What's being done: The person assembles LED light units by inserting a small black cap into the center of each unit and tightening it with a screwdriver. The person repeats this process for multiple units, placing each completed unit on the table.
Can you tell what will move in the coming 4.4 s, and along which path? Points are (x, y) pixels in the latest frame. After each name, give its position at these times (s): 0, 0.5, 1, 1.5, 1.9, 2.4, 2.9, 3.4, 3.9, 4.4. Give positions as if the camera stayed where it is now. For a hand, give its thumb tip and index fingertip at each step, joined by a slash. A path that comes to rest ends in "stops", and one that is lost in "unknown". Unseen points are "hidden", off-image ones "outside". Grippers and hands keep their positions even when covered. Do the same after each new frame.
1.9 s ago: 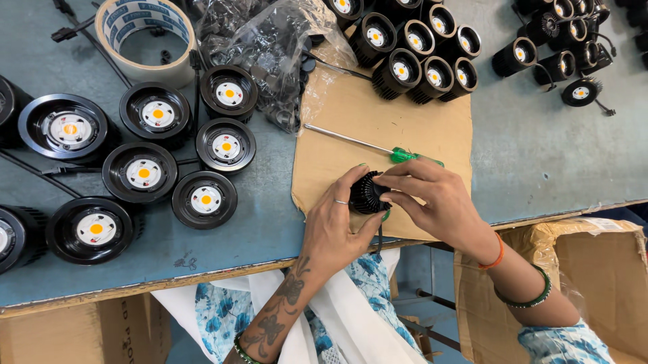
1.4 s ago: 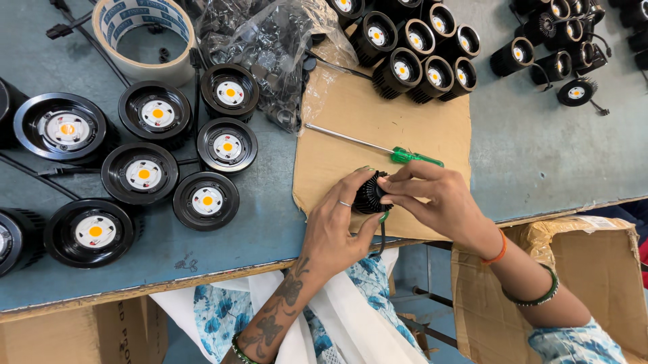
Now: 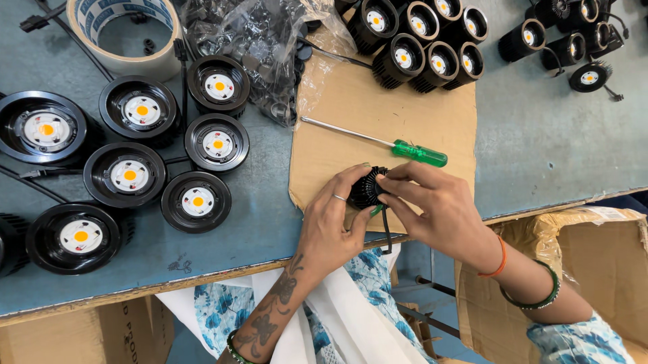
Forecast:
green-handled screwdriver: (377, 142) (377, 142) (377, 142) (377, 142) (377, 142) (376, 138) (422, 132) (377, 152) (371, 154) (366, 154)
small round black cap: (378, 185) (382, 186) (381, 186) (382, 188) (382, 185) (375, 186) (379, 187) (371, 190) (355, 196) (347, 201)
left hand: (369, 207)/(364, 166) (370, 207)/(366, 168) (371, 208)/(367, 169) (371, 209)/(372, 171) (365, 214)/(378, 184) (368, 213)/(374, 185) (362, 218)/(379, 190) (358, 200)/(371, 185) (344, 207)/(359, 182) (338, 211)/(350, 187)
right hand: (385, 198)/(380, 180) (383, 200)/(381, 178) (388, 201)/(380, 181) (388, 197)/(384, 179) (390, 189)/(401, 160) (389, 154)/(391, 135) (411, 171)/(402, 158) (380, 215)/(377, 172) stops

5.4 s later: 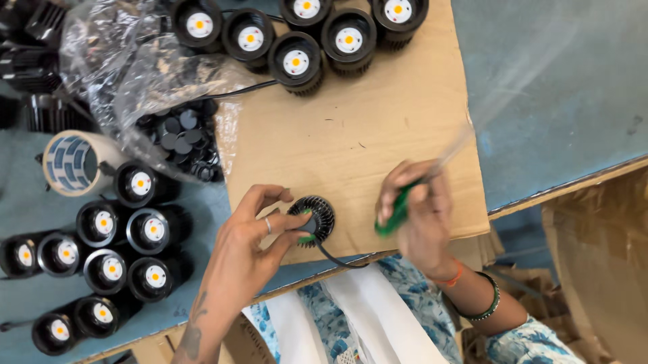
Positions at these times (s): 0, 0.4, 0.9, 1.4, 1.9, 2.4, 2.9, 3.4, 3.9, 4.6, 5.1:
green-handled screwdriver: (451, 152) (461, 169) (390, 181) (390, 223) (375, 225) (382, 208) (386, 206) (474, 261) (398, 177) (410, 213) (355, 87)
black finned LED light unit: (311, 220) (301, 229) (289, 239) (295, 234) (294, 234) (292, 234) (294, 236) (276, 247) (278, 246) (280, 245) (277, 253)
small round black cap: (309, 221) (312, 216) (321, 209) (329, 206) hidden hidden hidden (321, 211) (324, 207) (323, 208) (316, 213)
left hand: (302, 238)/(308, 215) (310, 229)/(314, 207) (323, 222)/(320, 194) (330, 220)/(327, 197) (329, 219)/(326, 195) (328, 216)/(326, 194) (327, 213)/(325, 192) (331, 240)/(291, 169) (331, 232)/(285, 164) (329, 236)/(288, 170) (322, 239)/(305, 193)
right hand: (409, 189)/(394, 184) (430, 182)/(396, 205) (340, 189)/(351, 207) (343, 214)/(360, 220) (334, 224)/(357, 230) (328, 212)/(355, 226) (324, 203)/(350, 216) (410, 221)/(396, 240) (350, 179)/(367, 198) (305, 190)/(331, 211) (357, 127)/(376, 142)

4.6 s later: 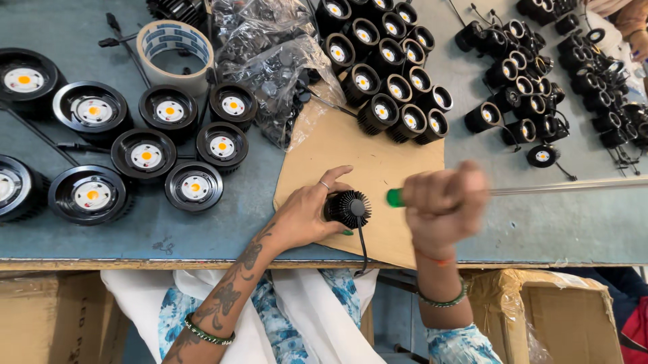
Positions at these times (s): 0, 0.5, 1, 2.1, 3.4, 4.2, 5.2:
green-handled screwdriver: (501, 190) (426, 142) (367, 175) (378, 179) stops
black finned LED light unit: (347, 208) (351, 209) (315, 171) (452, 71) (435, 67) stops
black finned LED light unit: (483, 117) (483, 117) (483, 117) (483, 117) (494, 188) (329, 200) (340, 213)
left hand: (345, 233)/(349, 167) (343, 231)/(362, 187) (290, 163)/(300, 157) (324, 202)/(327, 198) (352, 212)/(360, 187) (347, 222)/(317, 177) (341, 235)/(342, 188)
right hand: (428, 166)/(421, 190) (418, 162)/(414, 179) (374, 182)/(384, 170) (430, 68)/(453, 57) (526, 174)/(461, 170) (363, 220)/(345, 197) (348, 206)/(349, 202)

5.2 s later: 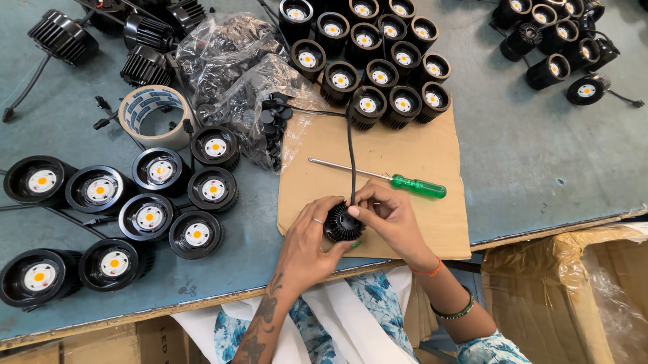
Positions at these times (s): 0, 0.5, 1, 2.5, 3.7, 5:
black finned LED light unit: (343, 222) (340, 211) (343, 210) (330, 203) (341, 204) (332, 206)
small round black cap: hidden hidden hidden hidden (392, 202) (347, 198)
left hand: (351, 243)/(340, 196) (347, 234)/(340, 193) (348, 232)/(348, 208) (330, 217)/(333, 202) (335, 222)/(344, 208) (338, 227)/(348, 208)
right hand: (352, 212)/(353, 207) (359, 238)/(356, 235) (358, 245)/(356, 242) (261, 143)/(254, 122) (396, 213)/(389, 194) (351, 206)/(343, 187)

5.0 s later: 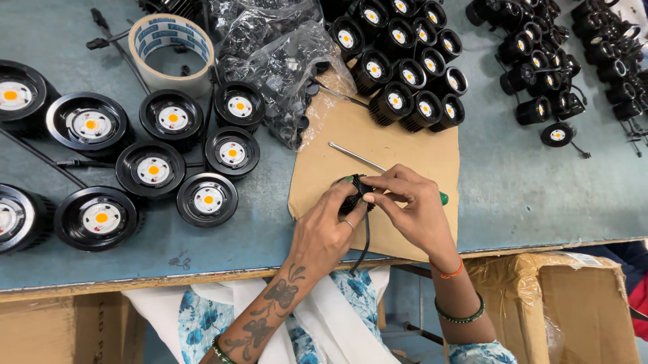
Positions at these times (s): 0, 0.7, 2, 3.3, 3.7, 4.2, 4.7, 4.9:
green-handled screwdriver: (389, 173) (389, 173) (387, 176) (479, 176) (520, 198) (524, 205) (489, 192) (474, 178)
left hand: (349, 217)/(366, 199) (354, 217)/(353, 208) (352, 217)/(358, 195) (359, 203)/(363, 184) stops
right hand: (367, 198)/(363, 178) (369, 202)/(363, 185) (401, 194)/(404, 180) (436, 170)/(412, 201) (446, 188)/(439, 197) (471, 190)/(445, 208) (515, 198)/(475, 223) (426, 172)/(411, 198)

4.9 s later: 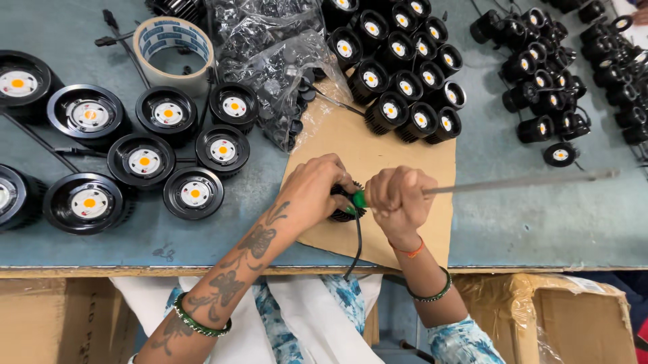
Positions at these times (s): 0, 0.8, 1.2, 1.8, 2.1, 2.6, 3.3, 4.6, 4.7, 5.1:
green-handled screwdriver: (461, 188) (522, 232) (500, 202) (496, 186) (444, 180) (481, 146) (367, 177) stops
black finned LED light unit: (345, 201) (351, 203) (351, 202) (348, 200) (349, 203) (350, 201) (329, 192) (447, 23) stops
left hand: (345, 208)/(352, 191) (346, 208)/(351, 192) (347, 206)/(351, 191) (346, 224)/(355, 175) (345, 228)/(338, 149) (346, 228)/(347, 159) (330, 204)/(319, 153) (308, 199)/(307, 193) stops
right hand: (413, 180)/(399, 206) (482, 195)/(452, 219) (465, 191)/(440, 198) (469, 170)/(444, 193) (438, 168)/(422, 204) (449, 143)/(439, 166) (351, 202)/(344, 173) (482, 35)/(496, 28) (499, 63)/(522, 54) (492, 114)/(518, 83)

